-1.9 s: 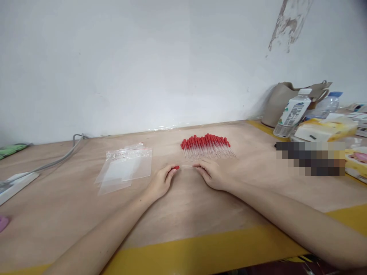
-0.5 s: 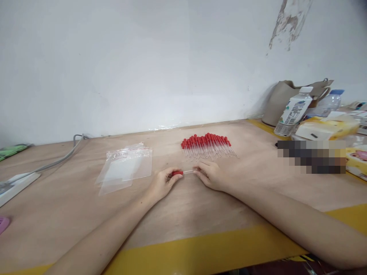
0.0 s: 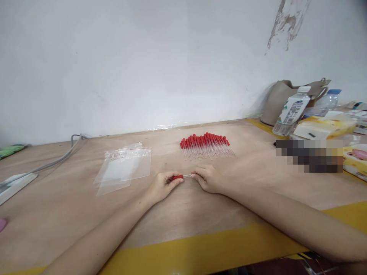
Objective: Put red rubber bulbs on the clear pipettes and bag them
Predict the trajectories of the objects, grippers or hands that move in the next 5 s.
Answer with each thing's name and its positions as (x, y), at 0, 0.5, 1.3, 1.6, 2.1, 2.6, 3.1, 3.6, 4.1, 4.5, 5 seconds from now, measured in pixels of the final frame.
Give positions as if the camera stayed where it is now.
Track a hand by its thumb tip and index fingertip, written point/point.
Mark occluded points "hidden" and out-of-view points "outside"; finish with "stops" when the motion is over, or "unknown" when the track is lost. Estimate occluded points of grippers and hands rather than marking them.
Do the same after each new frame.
clear zip bag: (135, 164) (135, 164) (135, 164) (135, 164) (135, 164) (135, 164) (136, 164) (174, 176) (182, 181) stops
left hand: (182, 180)/(184, 177) (181, 178)/(183, 175) (174, 176)/(173, 164) (175, 176)/(173, 164) (174, 174)/(174, 166) (171, 177)/(174, 171) (159, 168)/(151, 168) (169, 189)/(174, 186) (174, 190)/(181, 176) (173, 195)/(180, 179) (174, 189)/(180, 175)
right hand: (193, 175)/(192, 178) (190, 175)/(191, 179) (188, 145)/(191, 149) (188, 146)/(191, 149) (203, 176)/(197, 169) (205, 176)/(198, 168) (204, 175)/(198, 168) (205, 176)/(198, 168) (202, 142)/(200, 144) (194, 134)/(195, 137) (215, 140)/(217, 141)

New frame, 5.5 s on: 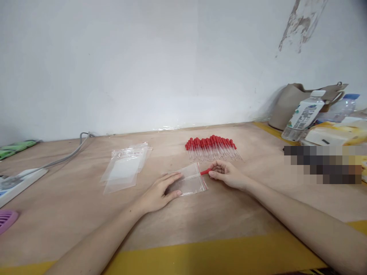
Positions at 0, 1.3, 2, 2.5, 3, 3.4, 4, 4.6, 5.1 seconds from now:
clear pipette with red bulb: (200, 174) (193, 181) (190, 182) (189, 186) stops
clear pipette with red bulb: hidden hidden hidden hidden hidden hidden hidden (204, 141) (213, 167)
left hand: (181, 192)/(185, 175) (185, 192)/(190, 179) (183, 191)/(184, 180) (183, 190)/(176, 187) (181, 193)/(186, 181) (182, 193)/(187, 179) (177, 191)/(185, 184) (178, 195)/(185, 183) (178, 195)/(184, 178)
right hand: (209, 172)/(211, 170) (200, 181)/(200, 183) (202, 175)/(206, 176) (205, 182)/(205, 173) (204, 184)/(201, 168) (201, 187)/(197, 166) (200, 142)/(200, 142) (206, 131)/(206, 130) (223, 156)/(224, 155)

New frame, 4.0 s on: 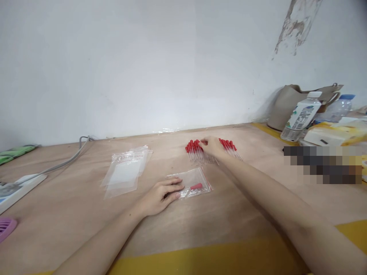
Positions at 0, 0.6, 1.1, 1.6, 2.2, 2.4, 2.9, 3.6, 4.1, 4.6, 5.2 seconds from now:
clear pipette with red bulb: hidden (205, 143) (215, 169) (202, 180) (195, 185) (193, 185) (192, 190) stops
clear pipette with red bulb: hidden hidden hidden hidden hidden hidden (217, 144) (222, 162) (216, 173) (204, 182) (193, 185)
left hand: (179, 194)/(187, 187) (180, 198)/(187, 186) (181, 198)/(186, 180) (182, 199)/(187, 180) (182, 199)/(187, 180) (183, 199)/(187, 184) (181, 198)/(179, 195) (181, 199)/(187, 181) (181, 199)/(187, 180) (184, 198)/(189, 180) (185, 198)/(190, 179)
right hand: (201, 144)/(201, 144) (206, 133)/(207, 132) (224, 158)/(225, 157) (211, 177)/(212, 175) (205, 182)/(206, 183) (206, 180)/(203, 182) (215, 140)/(215, 138) (228, 148)/(232, 149) (221, 162)/(224, 163) (210, 182)/(209, 179) (206, 178)/(207, 185)

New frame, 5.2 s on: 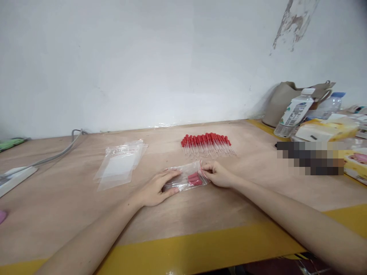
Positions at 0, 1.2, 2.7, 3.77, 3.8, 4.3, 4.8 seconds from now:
clear pipette with red bulb: hidden (216, 138) (193, 173) (191, 169) (191, 169) (187, 174) (186, 175)
right hand: (199, 171)/(200, 178) (215, 134)/(217, 136) (203, 169)/(199, 170) (202, 166)/(203, 168) (202, 166)/(202, 168) (202, 167)/(201, 169) (194, 147)/(196, 146)

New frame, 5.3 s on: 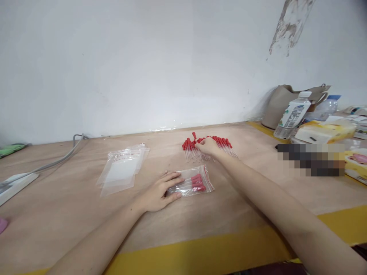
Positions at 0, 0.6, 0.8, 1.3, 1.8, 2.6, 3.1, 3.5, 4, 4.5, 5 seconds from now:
clear zip bag: (191, 182) (191, 183) (191, 181) (191, 181) (190, 181) (189, 181) (169, 182) (172, 178) (172, 172) (166, 160) (156, 156)
clear pipette with red bulb: (197, 144) (215, 160) (211, 163) (200, 175) (196, 171) (186, 175) hidden hidden hidden hidden hidden
right hand: (197, 146)/(200, 150) (211, 161)/(220, 150) (212, 159)/(218, 156) (206, 177)/(207, 172) (203, 171)/(202, 169) (206, 171)/(198, 172) (212, 170)/(207, 171) (211, 171)/(207, 172) stops

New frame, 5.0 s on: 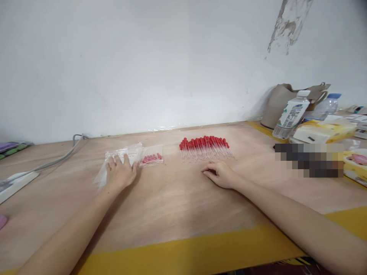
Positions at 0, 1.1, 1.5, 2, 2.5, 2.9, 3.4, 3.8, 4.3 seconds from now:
clear zip bag: (123, 162) (182, 182) stops
clear pipette with red bulb: hidden hidden (186, 147) (212, 156) (201, 170) (195, 179) (190, 180) (191, 186) (189, 186)
left hand: (137, 162)/(126, 156) (176, 193)/(181, 181) (175, 193)/(181, 181) (175, 191)/(182, 181) (175, 191)/(182, 178) (176, 192)/(183, 178) (178, 194)/(185, 178) (178, 196)/(185, 181) (178, 195)/(183, 177)
right hand: (206, 172)/(202, 174) (189, 145)/(191, 145) (185, 137)/(187, 140) (215, 139)/(215, 145) (207, 162)/(211, 164) (203, 182)/(203, 177) (200, 179)/(201, 177) (202, 184)/(200, 184) (199, 185)/(204, 183)

